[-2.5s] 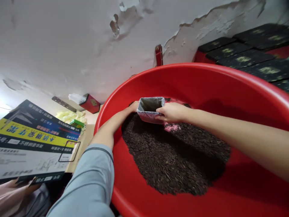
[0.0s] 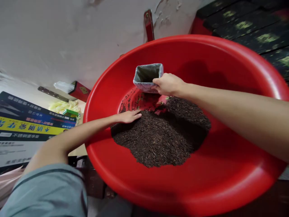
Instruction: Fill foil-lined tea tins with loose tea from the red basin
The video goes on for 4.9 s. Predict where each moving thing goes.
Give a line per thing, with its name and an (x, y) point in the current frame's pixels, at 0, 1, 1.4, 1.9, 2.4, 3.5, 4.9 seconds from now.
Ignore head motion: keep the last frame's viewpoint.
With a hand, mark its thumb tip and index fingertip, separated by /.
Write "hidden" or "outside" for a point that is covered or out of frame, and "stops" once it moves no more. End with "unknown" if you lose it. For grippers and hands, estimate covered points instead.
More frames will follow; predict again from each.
foil-lined tea tin: (149, 80) (135, 97) stops
loose dark tea leaves: (160, 134) (160, 134) (136, 89) (160, 137) stops
left hand: (142, 117)/(140, 109) (129, 114)/(131, 113) (135, 86)/(139, 81) (128, 135)/(132, 119) (130, 130)/(133, 123) (129, 81)/(132, 74) (129, 142)/(130, 123)
right hand: (152, 88)/(155, 87) (143, 102)/(145, 100) stops

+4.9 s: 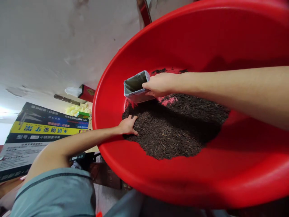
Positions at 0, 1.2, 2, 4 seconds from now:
loose dark tea leaves: (173, 127) (125, 102) (134, 83) (171, 128)
left hand: (138, 136)/(137, 118) (129, 110)/(133, 99) (134, 82)/(138, 69) (139, 144)/(137, 127)

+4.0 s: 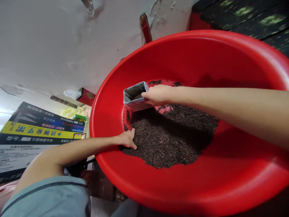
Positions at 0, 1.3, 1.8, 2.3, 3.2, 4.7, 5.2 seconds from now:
loose dark tea leaves: (168, 135) (135, 91) (169, 137) (169, 137) (134, 88) (163, 139) (163, 139)
left hand: (136, 150)/(134, 133) (136, 90)/(140, 85) (146, 129)/(142, 121) (151, 140)/(154, 124) (133, 94)/(140, 85) (136, 98)/(139, 99) (134, 96)/(140, 96)

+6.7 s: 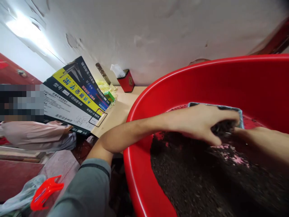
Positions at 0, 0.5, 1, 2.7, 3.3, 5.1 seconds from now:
foil-lined tea tin: hidden hidden hidden (205, 121) (213, 122) hidden
loose dark tea leaves: (224, 128) (244, 214) (244, 214) (244, 214) (218, 118) (240, 113)

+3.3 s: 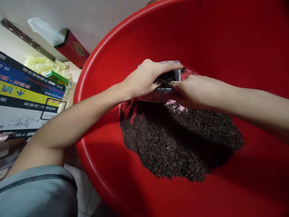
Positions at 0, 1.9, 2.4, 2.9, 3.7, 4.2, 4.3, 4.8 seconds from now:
foil-lined tea tin: (161, 83) hidden (170, 87) (161, 85) (160, 86) (159, 87) (157, 87) (160, 83)
loose dark tea leaves: (165, 78) (174, 66) (168, 81) (186, 143) (186, 143) (165, 77) (162, 79) (174, 143)
left hand: (161, 82)/(182, 73) (166, 69)/(171, 66) (169, 68)/(175, 64) (164, 128)/(161, 109) (163, 141)/(171, 130) (166, 80)/(177, 70) (162, 81)/(178, 69) (150, 102)/(155, 70)

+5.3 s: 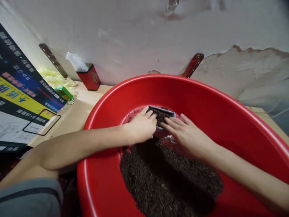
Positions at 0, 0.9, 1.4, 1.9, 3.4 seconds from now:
loose dark tea leaves: (169, 180) (169, 180) (169, 180) (169, 180) (167, 134)
left hand: (152, 132)/(155, 120) (158, 123)/(160, 113) (140, 111)/(138, 100) (148, 165)/(147, 139) (166, 117)/(166, 121)
right hand: (164, 138)/(160, 124) (167, 137)/(164, 122) (171, 138)/(179, 135) (151, 156)/(148, 146) (169, 116)/(161, 120)

